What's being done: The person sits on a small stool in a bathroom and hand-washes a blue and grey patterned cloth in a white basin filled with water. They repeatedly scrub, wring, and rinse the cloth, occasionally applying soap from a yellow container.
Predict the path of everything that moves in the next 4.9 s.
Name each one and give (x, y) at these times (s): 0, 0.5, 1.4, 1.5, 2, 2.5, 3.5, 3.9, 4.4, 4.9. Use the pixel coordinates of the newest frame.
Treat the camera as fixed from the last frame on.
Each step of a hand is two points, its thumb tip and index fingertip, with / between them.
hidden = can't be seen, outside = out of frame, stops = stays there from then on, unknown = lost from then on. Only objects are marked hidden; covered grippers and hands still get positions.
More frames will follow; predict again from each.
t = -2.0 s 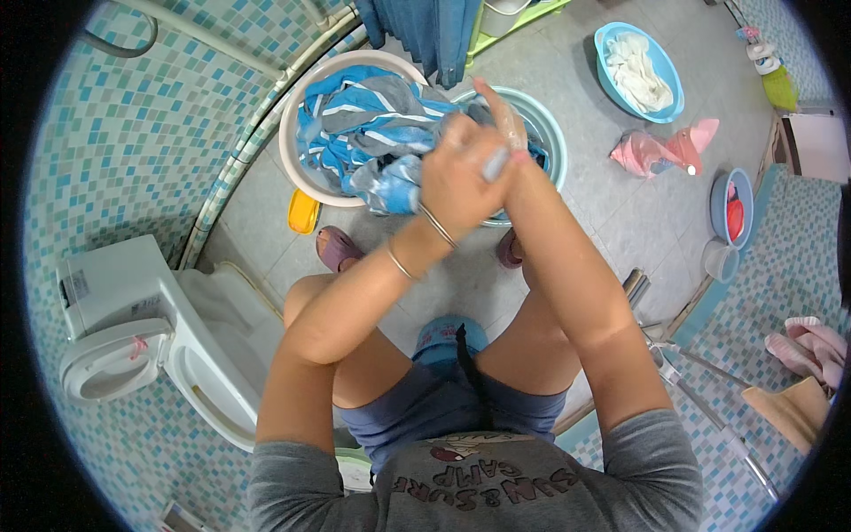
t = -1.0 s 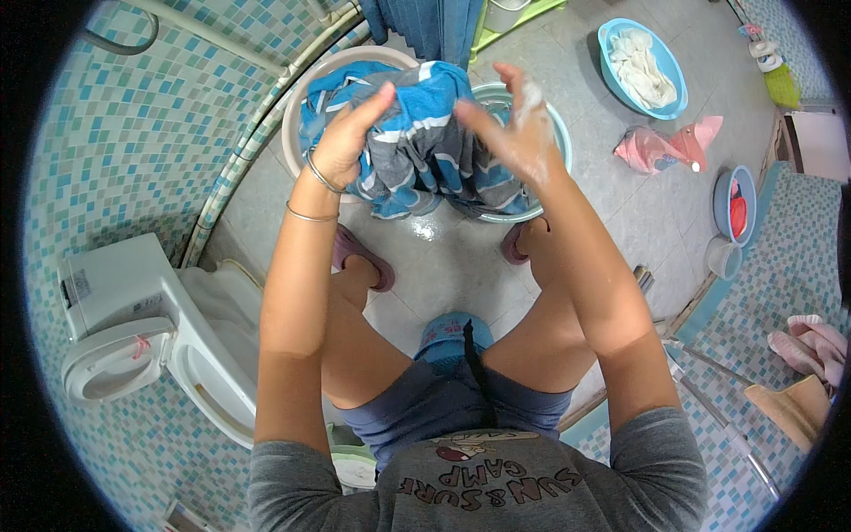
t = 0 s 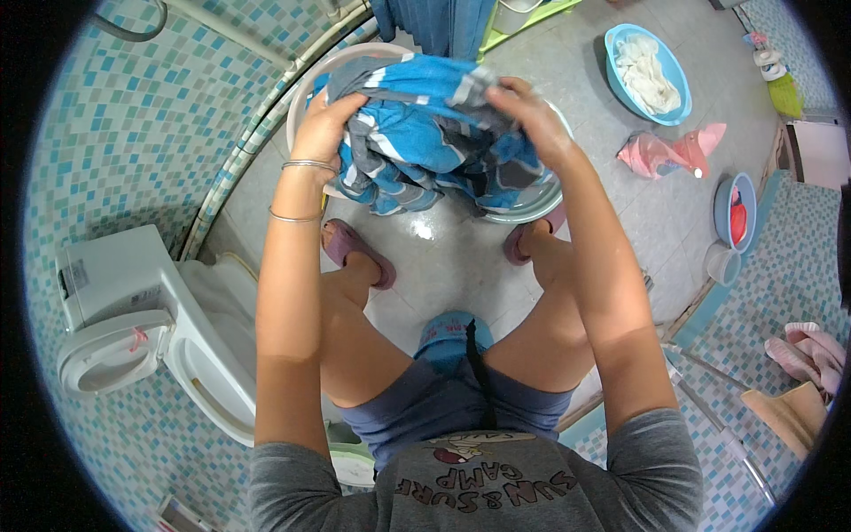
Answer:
blue and grey striped cloth: (423, 130) (430, 123) (396, 123) (387, 127) (439, 130) (414, 135) (447, 121) (406, 125) (448, 123) (437, 127)
left hand: (366, 98)/(372, 80) (370, 83)/(372, 57) (517, 126)/(515, 115) (501, 122)/(498, 123) (454, 194)/(459, 158) (352, 76)/(387, 50) (436, 71)/(423, 71) (517, 131)/(500, 112) (433, 79)/(427, 75) (402, 79)/(409, 59)
right hand: (488, 96)/(495, 82) (511, 90)/(485, 89) (497, 75)/(473, 84) (482, 84)/(466, 99) (500, 83)/(495, 92) (474, 165)/(483, 143) (450, 95)/(442, 98) (491, 74)/(474, 88) (466, 87)/(448, 98) (507, 61)/(472, 74)

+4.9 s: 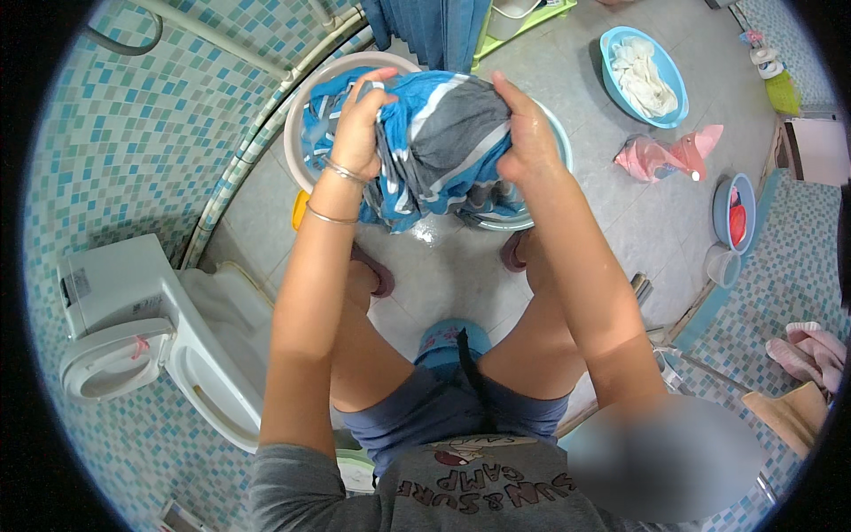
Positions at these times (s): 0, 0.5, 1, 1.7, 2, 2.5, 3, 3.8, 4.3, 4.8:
blue and grey striped cloth: (428, 140) (389, 139) (374, 139) (403, 133) (369, 136) (374, 139) (407, 143) (426, 146) (427, 139) (422, 136)
left hand: (393, 93)/(400, 72) (487, 125)/(478, 109) (465, 107)/(457, 113) (468, 144)/(471, 122) (451, 108)/(441, 94) (469, 116)/(455, 126) (352, 73)/(387, 79) (359, 125)/(354, 99) (362, 115)/(388, 103) (369, 80)/(393, 85)
right hand: (496, 72)/(462, 86) (471, 107)/(454, 108) (459, 112)/(449, 114) (491, 76)/(472, 86) (457, 114)/(438, 125) (458, 100)/(447, 117) (440, 181)/(464, 135) (498, 138)/(513, 127) (499, 121)/(490, 124) (497, 77)/(460, 87)

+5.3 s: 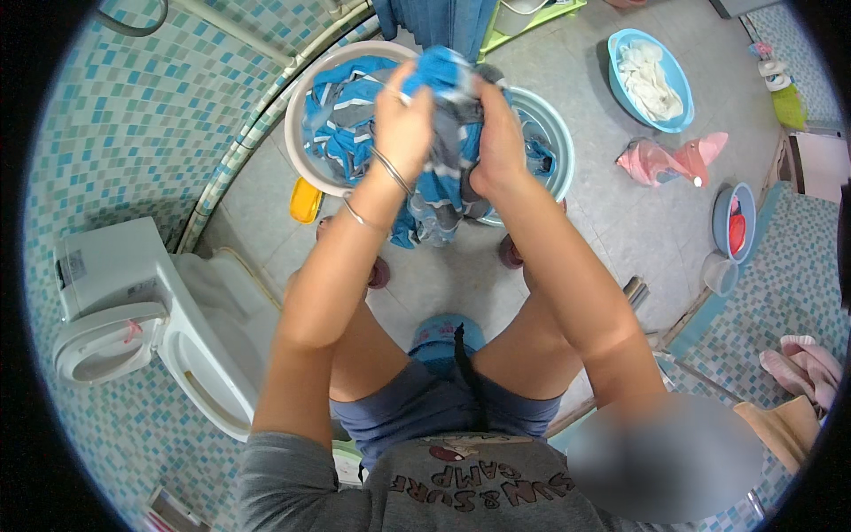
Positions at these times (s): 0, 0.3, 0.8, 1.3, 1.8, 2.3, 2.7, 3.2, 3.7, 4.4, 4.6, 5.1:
blue and grey striped cloth: (439, 133) (430, 141) (436, 124) (434, 135) (375, 136) (424, 153) (443, 133) (421, 125) (400, 116) (407, 120) (410, 110) (409, 127)
left hand: (437, 93)/(441, 66) (415, 64)/(426, 75) (442, 145)/(424, 100) (383, 138)/(393, 113) (468, 123)/(450, 86) (407, 75)/(395, 75) (449, 168)/(427, 127) outside (287, 83)/(296, 52) (346, 142)/(348, 133) (335, 102)/(325, 86) (380, 159)/(358, 128)
right hand: (485, 77)/(461, 84) (454, 100)/(437, 101) (499, 77)/(470, 77) (545, 77)/(512, 74) (457, 92)/(441, 90) (454, 104)/(431, 110) (556, 62)/(513, 57) (576, 69)/(548, 65) (502, 67)/(494, 81) (479, 96)/(479, 110) (491, 91)/(490, 103) (459, 118)/(464, 131)

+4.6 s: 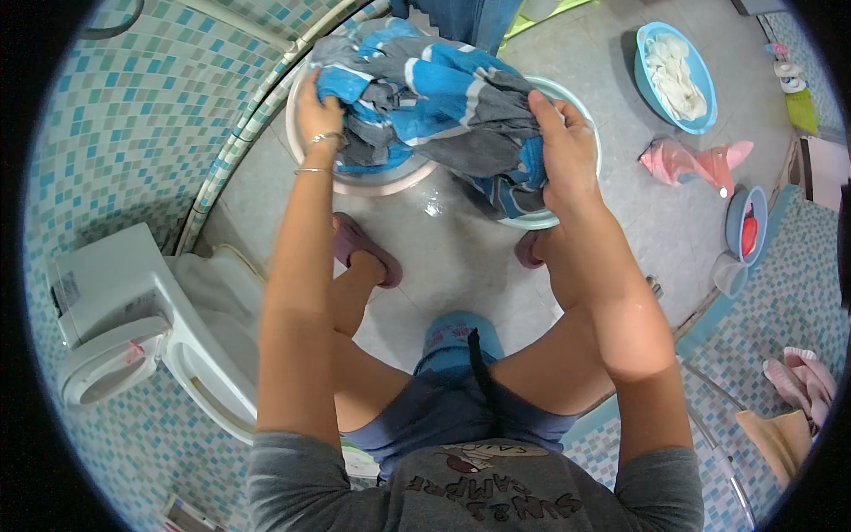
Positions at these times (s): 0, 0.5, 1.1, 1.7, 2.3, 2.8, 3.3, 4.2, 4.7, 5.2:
blue and grey striped cloth: (432, 106) (427, 123) (376, 118) (374, 111) (407, 120) (484, 141) (471, 153) (412, 114) (463, 136) (400, 120)
yellow soap bar: (309, 198) (309, 198) (309, 198) (314, 190) (308, 160) (484, 109) (426, 87) (535, 171) (411, 150) (304, 198)
left hand: (342, 93)/(330, 76) (391, 152)/(366, 119) (304, 201)/(293, 186) (331, 200)/(312, 181) (318, 170)/(320, 143) (516, 116)/(465, 81) (454, 71)/(442, 80) (521, 152)/(487, 114) (400, 75)/(410, 97) (310, 190)/(284, 185)
right hand: (536, 95)/(529, 106) (499, 125)/(501, 139) (495, 115)/(495, 122) (467, 120)/(472, 124) (495, 123)/(478, 120) (496, 120)/(467, 119) (492, 125)/(476, 128) (479, 103)/(476, 109) (494, 102)/(468, 105) (526, 99)/(496, 99)

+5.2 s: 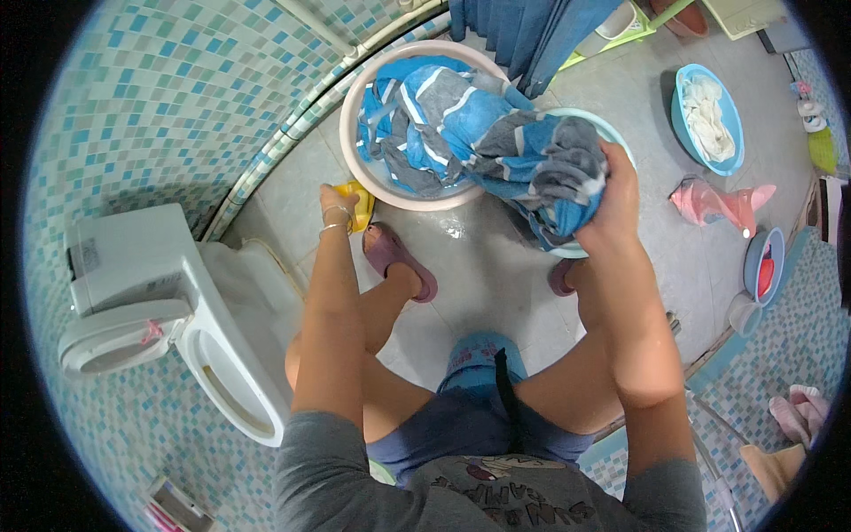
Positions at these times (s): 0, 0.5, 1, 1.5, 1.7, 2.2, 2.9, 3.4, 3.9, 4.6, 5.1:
blue and grey striped cloth: (479, 140) (490, 142) (523, 153) (494, 159) (492, 146) (523, 163) (499, 155) (528, 174) (479, 155) (540, 166) (508, 157)
left hand: (354, 195)/(328, 186) (321, 161)/(299, 160) (440, 138)/(447, 114) (494, 111)/(508, 101) (566, 130)/(549, 85) (531, 128)/(520, 125) (602, 201)/(606, 184) (544, 135)/(535, 144) (588, 174)/(579, 172) (541, 156)/(540, 126) (607, 187)/(600, 174)
right hand: (596, 136)/(569, 133) (600, 137)/(567, 133) (623, 133)/(593, 131) (533, 150)/(532, 138) (572, 143)/(546, 128) (550, 149)/(524, 153) (578, 140)/(562, 143) (545, 146)/(528, 149) (559, 144)/(551, 146) (604, 126)/(577, 133) (588, 142)/(575, 158)

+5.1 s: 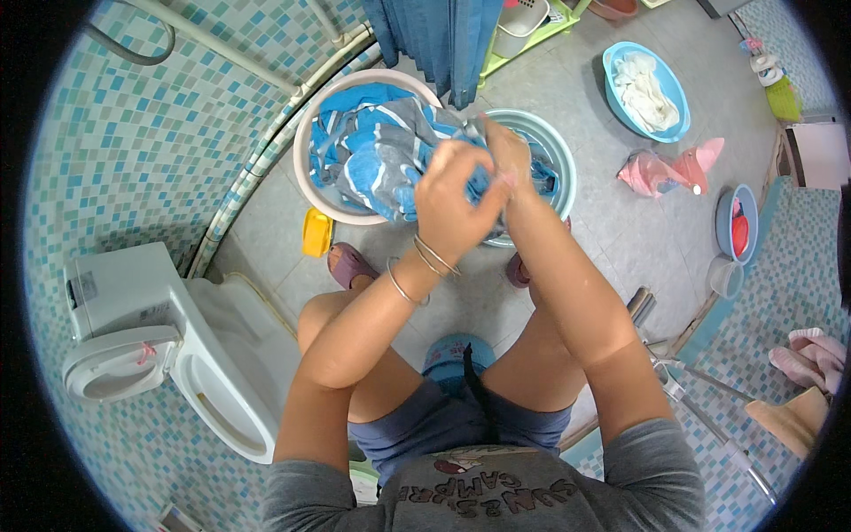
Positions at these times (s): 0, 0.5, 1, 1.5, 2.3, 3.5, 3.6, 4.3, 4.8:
blue and grey striped cloth: (396, 160) (434, 178) (438, 160) (396, 156) (381, 161) (393, 152) (411, 150) (422, 175) (390, 163)
left hand: (482, 163)/(472, 154) (438, 137)/(426, 140) (419, 171)/(405, 139) (454, 148)/(419, 111) (429, 123)/(409, 124) (278, 110)/(315, 100) (339, 113)/(359, 109) (422, 114)/(424, 125) (472, 140)/(461, 149)
right hand: (471, 131)/(465, 149) (448, 140)/(432, 152) (529, 103)/(495, 107) (464, 120)/(438, 125) (439, 134)/(423, 143) (489, 117)/(463, 119) (486, 108)/(455, 110) (444, 134)/(431, 140) (465, 129)/(447, 139)

